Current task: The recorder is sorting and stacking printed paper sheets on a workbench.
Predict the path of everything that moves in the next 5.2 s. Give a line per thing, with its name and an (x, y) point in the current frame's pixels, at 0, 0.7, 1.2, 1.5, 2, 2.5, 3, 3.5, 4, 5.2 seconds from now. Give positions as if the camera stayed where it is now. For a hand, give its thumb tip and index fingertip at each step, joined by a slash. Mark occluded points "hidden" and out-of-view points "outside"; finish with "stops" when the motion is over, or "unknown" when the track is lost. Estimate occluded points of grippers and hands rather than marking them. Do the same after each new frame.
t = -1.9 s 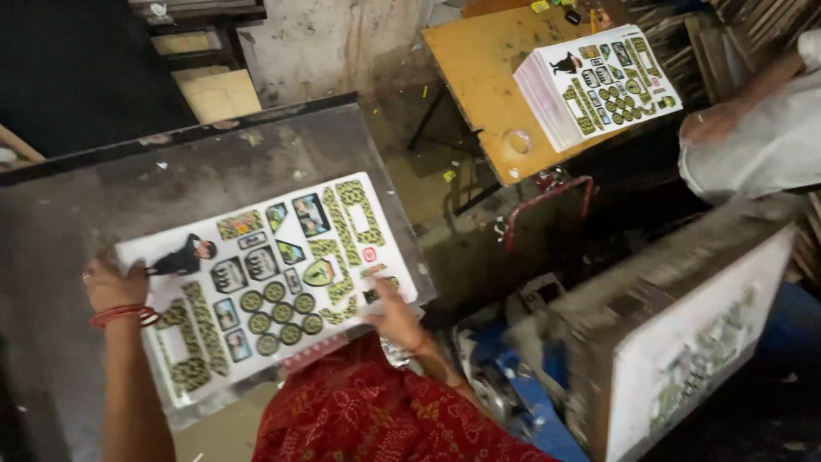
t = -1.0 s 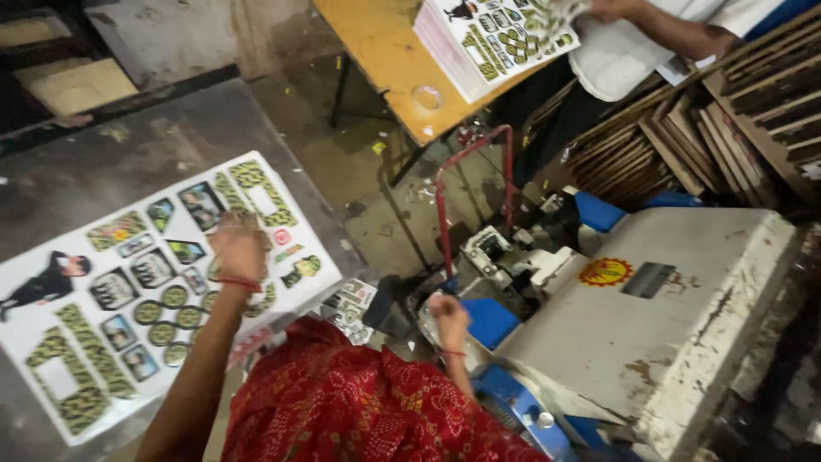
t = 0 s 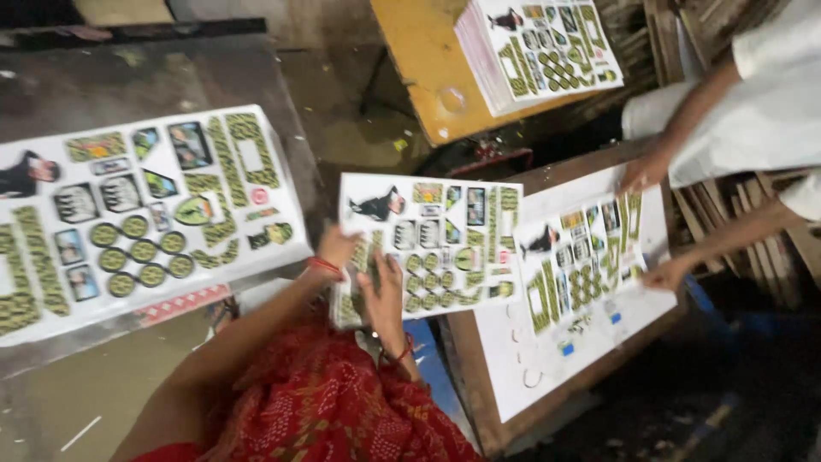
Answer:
printed sticker sheet: (430, 246) (125, 221) (144, 217) (127, 212) (127, 212) (127, 212) hidden hidden hidden hidden
printed sticker sheet: (581, 261) hidden hidden hidden hidden (396, 232) (100, 211) (119, 216) (111, 217) (111, 217)
printed sticker sheet: hidden hidden hidden hidden hidden (558, 281) (558, 281) hidden hidden (186, 195)
left hand: (354, 233)/(358, 229) outside (56, 155)/(37, 146) (298, 210)/(296, 195) (389, 274)/(391, 261) (315, 219)/(310, 217) outside outside (277, 200)/(274, 178) (86, 175)/(61, 179)
right hand: (364, 274)/(377, 250) (275, 265)/(292, 205) (304, 264)/(322, 233) (439, 335)/(442, 333) (644, 395)/(627, 376) (350, 275)/(364, 253) (235, 249)/(245, 204) (279, 262)/(298, 222) (430, 330)/(425, 324) (275, 245)/(283, 226)

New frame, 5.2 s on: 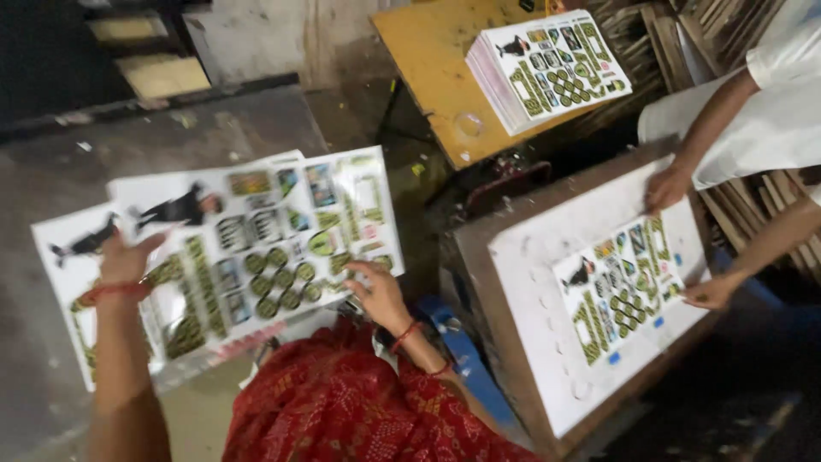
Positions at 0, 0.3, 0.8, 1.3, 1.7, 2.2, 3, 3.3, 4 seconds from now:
printed sticker sheet: (263, 246) (194, 267) (205, 270) (185, 262) (185, 262) (185, 262) hidden hidden hidden
printed sticker sheet: (621, 286) (621, 286) hidden hidden hidden (490, 258) (188, 269) (192, 268) (220, 260)
left hand: (170, 237)/(148, 242) (65, 246)/(29, 237) (82, 221)/(85, 219) (336, 250)/(337, 232) (420, 289)/(423, 274) (401, 266)/(398, 259) (84, 231)/(75, 220) (88, 224)/(89, 229) (399, 258)/(399, 241)
right hand: (346, 284)/(349, 266) (297, 289)/(307, 244) (331, 295)/(350, 252) (473, 364)/(472, 357) (768, 445)/(749, 442) (416, 298)/(423, 280) (341, 294)/(355, 247) (340, 297)/(356, 256) outside

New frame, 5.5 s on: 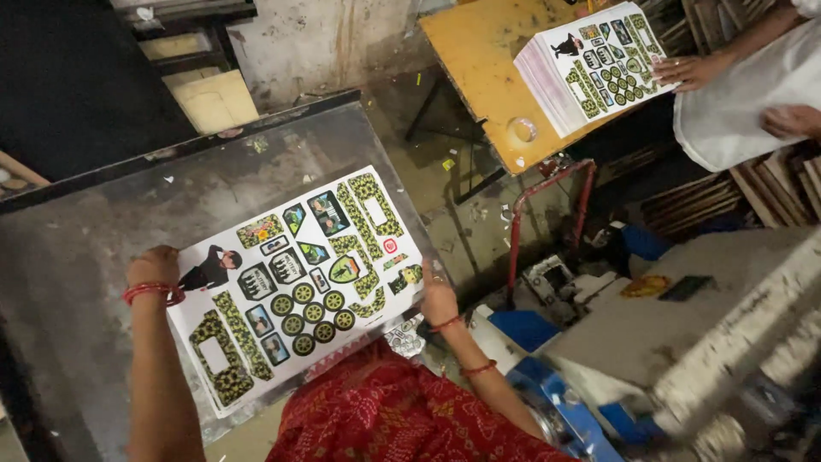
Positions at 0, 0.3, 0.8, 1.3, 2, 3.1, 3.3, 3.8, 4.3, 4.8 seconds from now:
printed sticker sheet: (295, 285) (297, 294) (316, 279) (316, 279) hidden hidden hidden hidden hidden hidden
printed sticker sheet: hidden hidden hidden (700, 342) (269, 281) (241, 265) (241, 265) (241, 265) (241, 265) hidden
printed sticker sheet: hidden hidden hidden hidden (706, 304) hidden hidden (751, 344) (418, 245) (284, 290)
left hand: (175, 249)/(173, 247) (180, 247)/(169, 246) (440, 260)/(438, 246) (528, 324)/(531, 309) (173, 289)/(149, 290) (375, 243)/(373, 228) (450, 264)/(452, 247) (521, 324)/(522, 312) (303, 236)/(282, 235) (152, 269)/(124, 250)
right hand: (422, 303)/(428, 258) (424, 310)/(435, 277) (635, 389)/(622, 390) (664, 346)/(671, 356) (391, 315)/(390, 292) (498, 341)/(493, 333) (638, 404)/(637, 397) (653, 338)/(658, 346) (467, 316)/(466, 298) (403, 317)/(415, 257)

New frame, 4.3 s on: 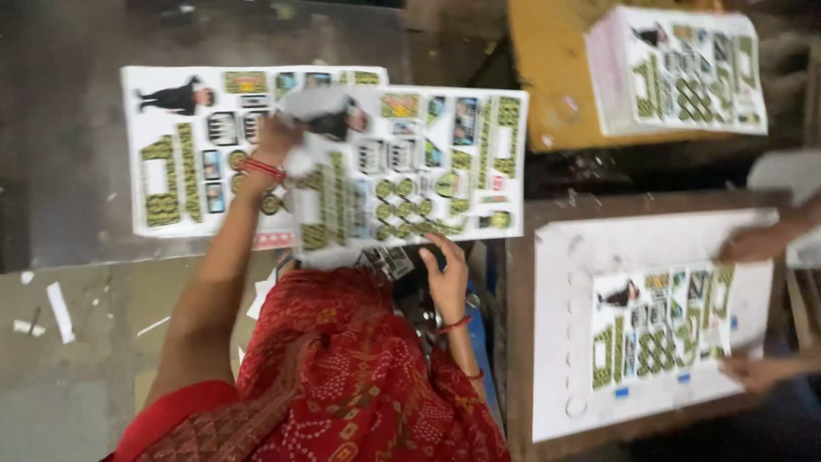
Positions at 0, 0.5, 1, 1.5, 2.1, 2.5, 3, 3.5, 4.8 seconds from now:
printed sticker sheet: (404, 167) (256, 155) (274, 168) (266, 159) (266, 159) (266, 159) hidden hidden hidden
printed sticker sheet: (662, 323) hidden hidden hidden (648, 365) (393, 177) (238, 138) (250, 143) (266, 156)
printed sticker sheet: hidden hidden hidden hidden (749, 262) (749, 262) hidden hidden (499, 230)
left hand: (305, 129)/(286, 120) (149, 94)/(129, 64) (197, 97)/(191, 87) (416, 197)/(422, 179) (481, 289)/(488, 277) (289, 137)/(281, 133) (151, 88)/(138, 71) (211, 91)/(198, 78) (421, 189)/(416, 183)
right hand: (421, 250)/(429, 235) (363, 234)/(396, 177) (388, 238)/(410, 214) (551, 408)/(544, 406) (539, 321)/(549, 313) (408, 248)/(417, 233) (368, 236)/(404, 190) (383, 242)/(410, 218) (449, 271)/(462, 254)

